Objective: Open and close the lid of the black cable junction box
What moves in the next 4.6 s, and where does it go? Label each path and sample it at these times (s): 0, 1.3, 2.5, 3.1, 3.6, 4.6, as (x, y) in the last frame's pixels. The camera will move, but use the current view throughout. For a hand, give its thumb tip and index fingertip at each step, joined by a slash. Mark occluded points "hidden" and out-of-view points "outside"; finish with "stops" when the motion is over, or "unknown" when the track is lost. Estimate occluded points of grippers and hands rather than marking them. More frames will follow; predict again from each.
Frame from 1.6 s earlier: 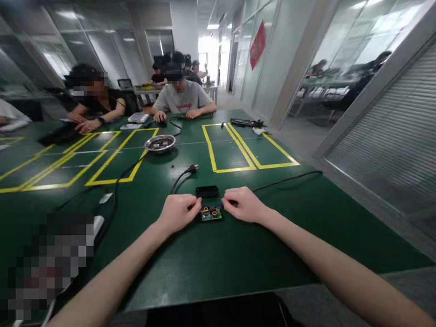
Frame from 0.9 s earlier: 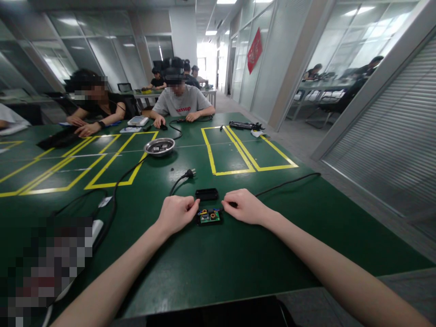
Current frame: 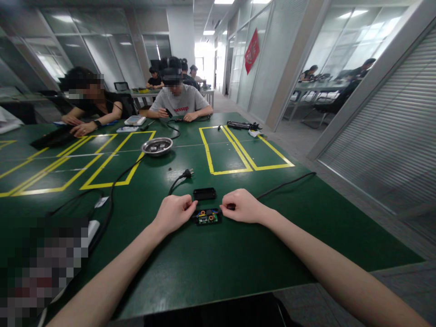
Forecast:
black junction box lid: (204, 193) (204, 193) (206, 200) (208, 212) (211, 214) (208, 209)
left hand: (196, 201)/(185, 214) (195, 197)/(186, 214) (198, 204)/(203, 198) (205, 222)/(209, 210) (207, 226)/(210, 211) (209, 216)/(207, 206)
right hand: (221, 208)/(230, 215) (217, 201)/(211, 201) (218, 202)/(211, 201) (218, 216)/(218, 213) (217, 222)/(213, 213) (212, 216)/(208, 206)

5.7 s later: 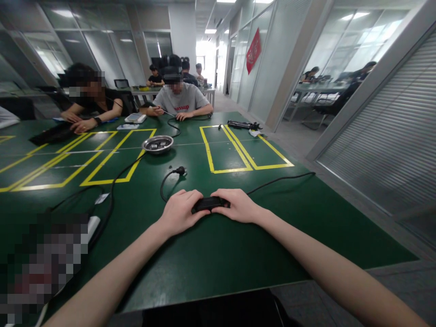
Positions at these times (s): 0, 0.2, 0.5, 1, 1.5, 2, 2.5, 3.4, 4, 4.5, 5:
black junction box lid: (210, 202) (210, 198) (210, 199) (252, 156) (271, 160) (274, 160) (271, 162) (273, 161) (272, 161) (274, 164) (255, 171)
black junction box base: (210, 207) (210, 203) (210, 204) (251, 160) (270, 164) (272, 164) (272, 168) (271, 168) (269, 167) (270, 169) (250, 176)
circuit board with power cables: hidden hidden hidden hidden hidden (279, 161) (278, 163) (275, 165) (275, 165) (284, 165) (260, 173)
left hand: (208, 211)/(200, 205) (207, 205)/(203, 200) (209, 206)/(203, 202) (207, 208)/(209, 187) (206, 211)/(210, 195) (206, 211)/(211, 199) (206, 212)/(211, 200) (207, 213)/(213, 204) stops
right hand: (212, 211)/(208, 200) (211, 209)/(209, 198) (211, 211)/(205, 198) (248, 157)/(249, 149) (266, 166)/(269, 156) (271, 161)/(277, 159) (274, 160)/(278, 159) (265, 166)/(271, 165) (267, 167)/(270, 165) (276, 165)/(280, 163) (254, 177)/(256, 172)

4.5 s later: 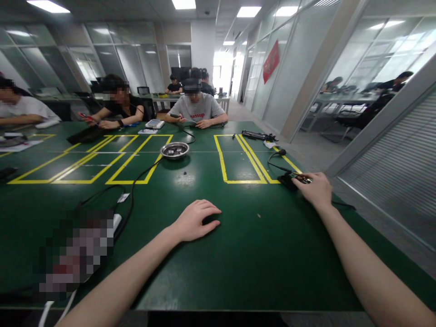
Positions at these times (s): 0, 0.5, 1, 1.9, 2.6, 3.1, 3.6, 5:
black junction box lid: (290, 177) (269, 183) (256, 188) (221, 201) stops
black junction box base: (286, 183) (265, 188) (221, 225) stops
circuit board with power cables: (301, 179) (274, 186) (224, 220) (222, 219) (218, 216) (218, 214) (219, 218) (219, 223)
left hand: (219, 222)/(223, 216) (219, 223)/(224, 215) (220, 227)/(220, 214) (211, 228)/(218, 214) (208, 214)/(213, 212) (208, 211)/(210, 214) (208, 204)/(197, 218) (208, 207)/(200, 220)
right hand: (292, 178)/(296, 177) (268, 189)/(270, 184) (220, 228)/(216, 219) (228, 231)/(223, 220) (221, 223)/(214, 211) (222, 222)/(212, 206) (233, 211)/(238, 220) (225, 212)/(232, 220)

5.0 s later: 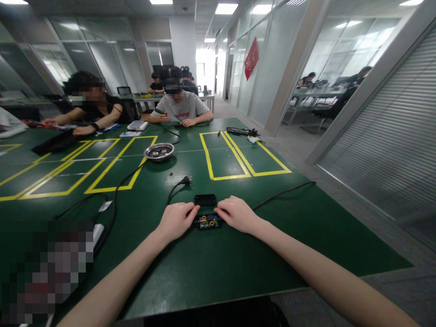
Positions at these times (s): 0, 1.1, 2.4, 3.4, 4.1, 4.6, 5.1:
black junction box lid: (205, 199) (206, 206) (209, 216) (208, 214) stops
black junction box base: (209, 224) (209, 224) (208, 223) (207, 220) stops
left hand: (197, 206)/(190, 220) (195, 209)/(199, 206) (199, 226)/(204, 215) (205, 219)/(207, 211) (206, 214)/(205, 207) (206, 218)/(203, 212) (206, 218)/(205, 212)
right hand: (214, 210)/(221, 217) (216, 210)/(211, 205) (216, 223)/(210, 213) (209, 221)/(206, 210) (210, 218)/(203, 204) (208, 221)/(205, 210) (210, 215)/(203, 208)

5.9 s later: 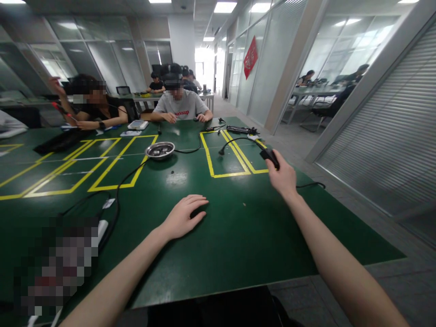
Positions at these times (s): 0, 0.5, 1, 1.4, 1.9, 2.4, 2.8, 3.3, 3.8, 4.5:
black junction box lid: (270, 158) (287, 158) (279, 168) (278, 166) (278, 167) (275, 168) (275, 167) (236, 176) (205, 209) (202, 195)
black junction box base: (268, 161) (285, 161) (278, 171) (275, 174) (273, 173) (273, 173) (272, 172) (236, 185) (206, 218) (206, 218)
circuit board with power cables: hidden hidden hidden (274, 171) (279, 169) (285, 166) (282, 169) (243, 181) (211, 220) (209, 213)
left hand: (204, 212)/(210, 204) (205, 214)/(211, 207) (205, 214)/(210, 208) (205, 214)/(209, 209) (205, 215)/(210, 210) (205, 215)/(210, 211) (205, 216)/(210, 212) (205, 215)/(211, 208) (210, 232)/(205, 216) (207, 223)/(212, 206)
right hand: (267, 160)/(273, 150) (280, 162)/(291, 154) (272, 170)/(283, 163) (284, 168)/(284, 167) (273, 167)/(282, 165) (280, 166)/(282, 161) (276, 170)/(280, 165) (240, 187)/(239, 176) (214, 231)/(203, 215) (215, 210)/(210, 212)

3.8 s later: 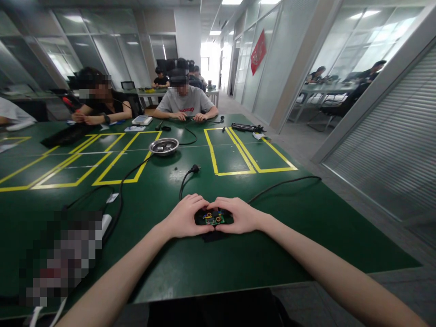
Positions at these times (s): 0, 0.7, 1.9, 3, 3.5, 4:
black junction box lid: (211, 207) (208, 193) stops
circuit board with power cables: (214, 218) (213, 211) (208, 202) (207, 211) stops
left hand: (213, 230)/(209, 214) (211, 221)/(216, 204) (207, 213)/(209, 196) (194, 194)/(180, 209) (197, 196)/(188, 211) (199, 199)/(190, 209)
right hand: (217, 229)/(207, 212) (218, 208)/(213, 210) (219, 200)/(219, 202) (222, 198)/(233, 210) (220, 201)/(230, 210) (218, 201)/(220, 205)

